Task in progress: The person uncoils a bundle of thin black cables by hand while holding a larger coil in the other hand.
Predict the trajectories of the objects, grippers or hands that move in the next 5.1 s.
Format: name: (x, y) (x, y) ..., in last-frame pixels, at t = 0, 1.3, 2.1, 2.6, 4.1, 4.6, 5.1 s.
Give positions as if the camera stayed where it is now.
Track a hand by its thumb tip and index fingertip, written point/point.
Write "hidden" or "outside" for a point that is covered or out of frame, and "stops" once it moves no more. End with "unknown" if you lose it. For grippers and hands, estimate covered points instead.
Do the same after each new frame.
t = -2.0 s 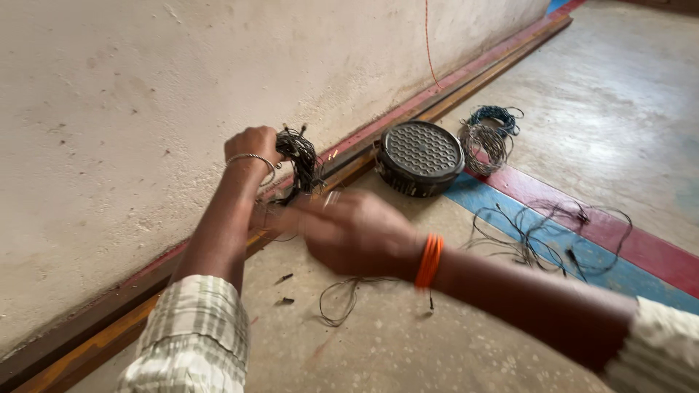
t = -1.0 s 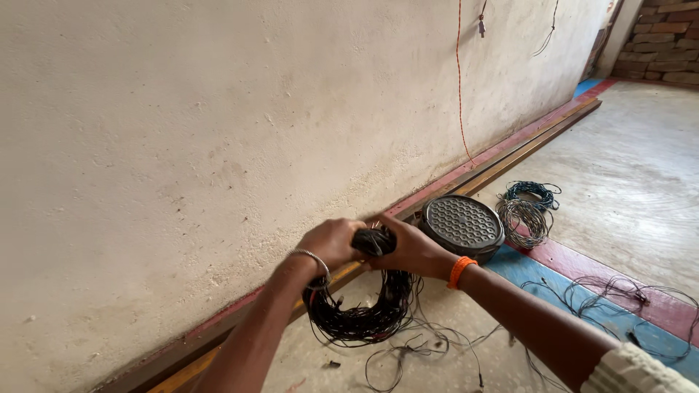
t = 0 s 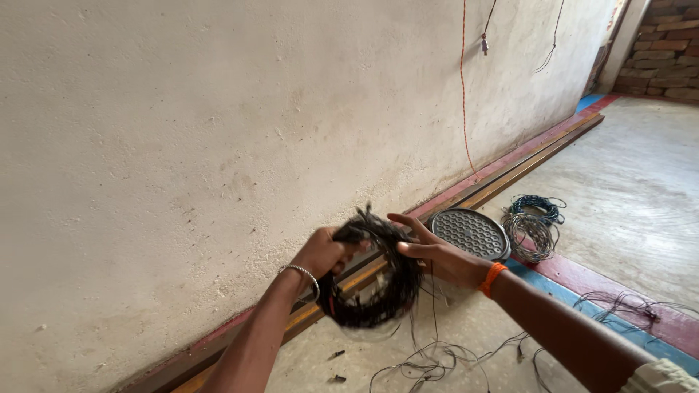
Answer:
large coil of black string-light cable: (369, 273) (263, 231) (284, 224) (374, 268) (332, 213) (326, 224) (336, 242)
left hand: (368, 246)/(357, 257) (253, 199)/(255, 215) (305, 207)/(279, 202) (372, 226)/(374, 235) (358, 200)/(336, 183) (351, 213)/(328, 196) (367, 235)/(348, 211)
right hand: (402, 248)/(392, 218) (394, 292)/(390, 290) (384, 288)/(374, 283) (382, 242)/(383, 228) (440, 183)/(432, 188) (439, 207)/(439, 205) (451, 176)/(453, 184)

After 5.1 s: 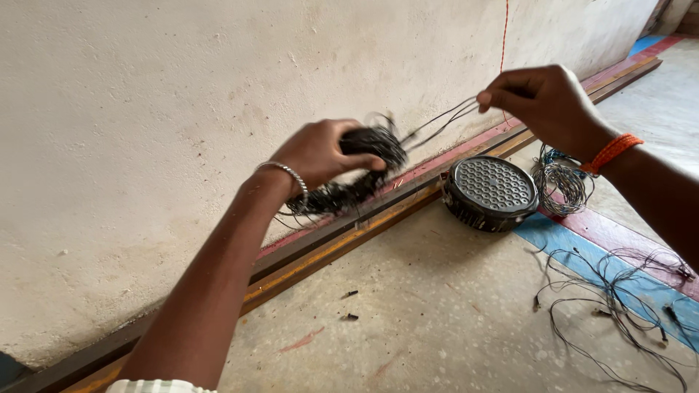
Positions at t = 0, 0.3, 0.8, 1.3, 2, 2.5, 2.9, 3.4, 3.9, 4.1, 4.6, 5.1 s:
large coil of black string-light cable: (349, 172) (386, 201) (361, 153) (371, 190) (390, 162) (357, 175) (365, 177) (356, 193) (355, 160) (352, 150) (388, 196) (389, 189)
left hand: (383, 163)/(363, 141) (419, 179)/(402, 177) (347, 95)/(334, 134) (400, 148)/(375, 168) (384, 152)/(372, 149) (358, 146)/(351, 151) (351, 166)/(340, 160) (346, 178)/(339, 169) (335, 140)/(325, 140) (341, 128)/(327, 128) (400, 158)/(385, 169) (373, 149)/(362, 162)
right hand: (483, 100)/(484, 111) (478, 101)/(480, 112) (464, 160)/(459, 171) (396, 195)/(393, 110) (408, 146)/(405, 116) (369, 204)/(340, 126) (391, 233)/(345, 199) (363, 216)/(318, 185) (349, 244)/(297, 257) (386, 202)/(376, 200) (400, 175)/(400, 143) (411, 178)/(400, 176)

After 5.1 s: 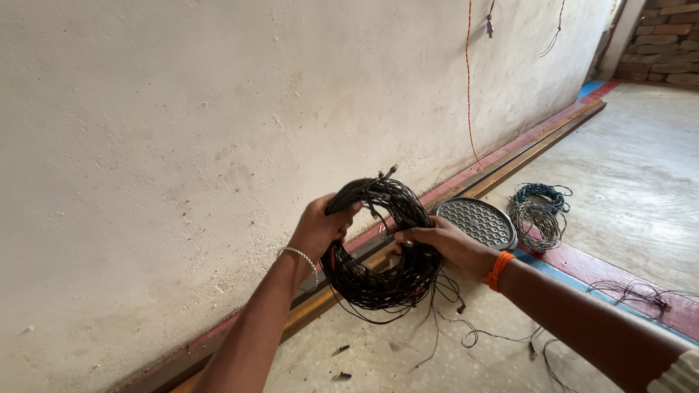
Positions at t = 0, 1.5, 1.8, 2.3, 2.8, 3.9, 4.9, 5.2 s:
large coil of black string-light cable: (380, 245) (432, 261) (449, 287) (481, 284) (455, 321) (404, 265) (359, 246) (360, 258)
left hand: (363, 207)/(353, 219) (391, 236)/(395, 236) (419, 255)/(415, 259) (495, 287)/(476, 206) (438, 288)/(438, 265) (372, 248)/(368, 245) (327, 239)/(335, 252) (349, 233)/(330, 243)
right hand: (400, 233)/(390, 230) (443, 267)/(445, 205) (461, 280)/(462, 273) (467, 267)/(473, 255) (472, 304)/(448, 240) (482, 249)/(492, 268) (465, 291)/(450, 292) (452, 315)/(440, 304)

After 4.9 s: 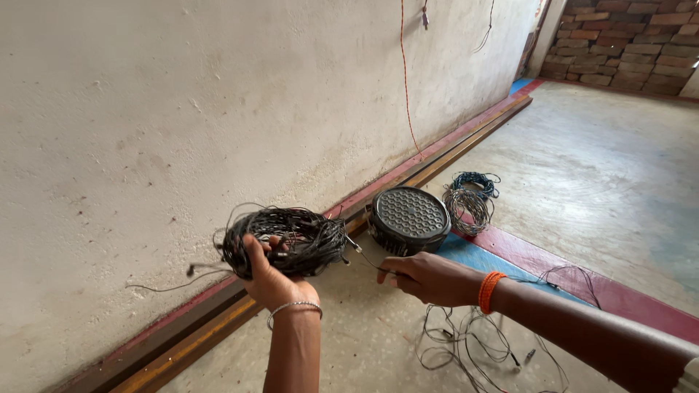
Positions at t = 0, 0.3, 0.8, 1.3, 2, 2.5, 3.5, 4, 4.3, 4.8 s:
large coil of black string-light cable: (286, 242) (287, 256) (272, 245) (315, 259) (390, 298) (365, 278) (274, 275) (265, 253) (257, 270) (261, 271)
left hand: (248, 238)/(259, 251) (271, 230)/(254, 241) (281, 228)/(256, 238) (324, 231)/(286, 232) (406, 256)/(389, 262) (395, 235)/(356, 230) (312, 229)/(283, 228) (247, 198)/(241, 218) (250, 220)/(238, 237) (253, 222)/(241, 239)
right hand: (395, 281)/(382, 283) (381, 307)/(370, 297) (382, 301)/(385, 302) (372, 291)/(376, 291) (401, 262)/(401, 240) (438, 223)/(439, 217) (428, 252)/(432, 252) (377, 338)/(362, 313) (395, 348)/(389, 312) (486, 260)/(480, 251)

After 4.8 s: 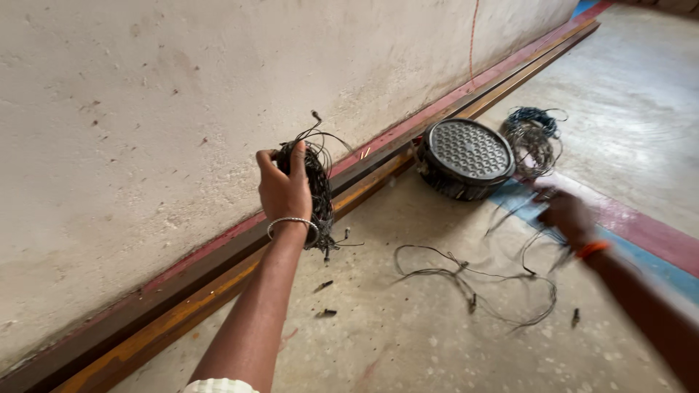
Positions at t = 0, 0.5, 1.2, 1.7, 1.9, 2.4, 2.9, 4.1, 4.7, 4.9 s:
large coil of black string-light cable: (308, 196) (334, 251) (384, 266) (386, 290) (395, 292) (406, 287) (407, 302) (424, 211) (414, 237) (410, 270)
left hand: (301, 140)/(284, 160) (378, 206)/(346, 203) (400, 245)/(378, 186) (356, 258)/(360, 267) (368, 266)/(364, 277) (378, 279)/(387, 284) (388, 276)/(374, 273) (401, 223)/(395, 214) (399, 231)/(377, 247) (389, 271)/(379, 280)
right hand: (543, 202)/(536, 191) (474, 238)/(472, 189) (398, 248)/(396, 244) (413, 271)/(409, 275) (423, 282)/(422, 281) (424, 282)/(432, 275) (428, 298)/(430, 296) (445, 222)/(446, 216) (430, 241)/(427, 238) (431, 265)/(437, 259)

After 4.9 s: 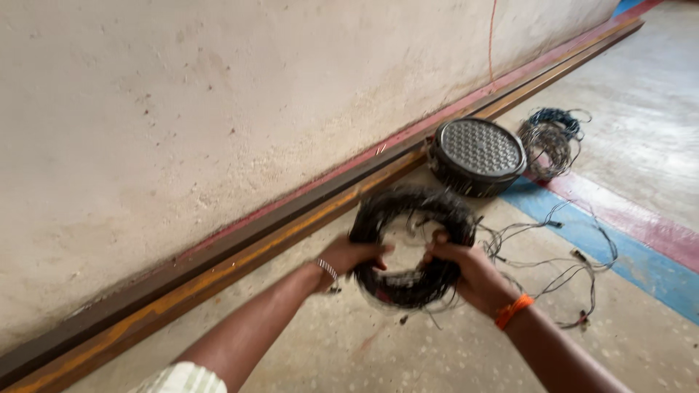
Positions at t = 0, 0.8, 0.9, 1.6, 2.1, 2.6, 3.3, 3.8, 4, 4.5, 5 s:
large coil of black string-light cable: (412, 249) (412, 256) (413, 251) (412, 240) (429, 207) (417, 227) (424, 228) (425, 227) (421, 221) (427, 208) (424, 206)
left hand: (392, 248)/(384, 258) (392, 256)/(374, 241) (387, 249)/(370, 223) (367, 213)/(362, 205) (369, 191)/(359, 191) (366, 217)/(358, 209) (368, 224)/(367, 210) (378, 226)/(351, 197) (376, 209)/(347, 167) (412, 180)/(411, 152) (412, 211)/(396, 183)
right hand: (432, 245)/(439, 241) (431, 254)/(438, 253) (434, 249)/(439, 248) (432, 236)/(433, 235) (453, 209)/(454, 209) (433, 222)/(439, 218) (437, 220)/(443, 217) (439, 218)/(443, 218) (439, 215)/(439, 210) (429, 191)/(427, 171) (438, 187)/(424, 159)

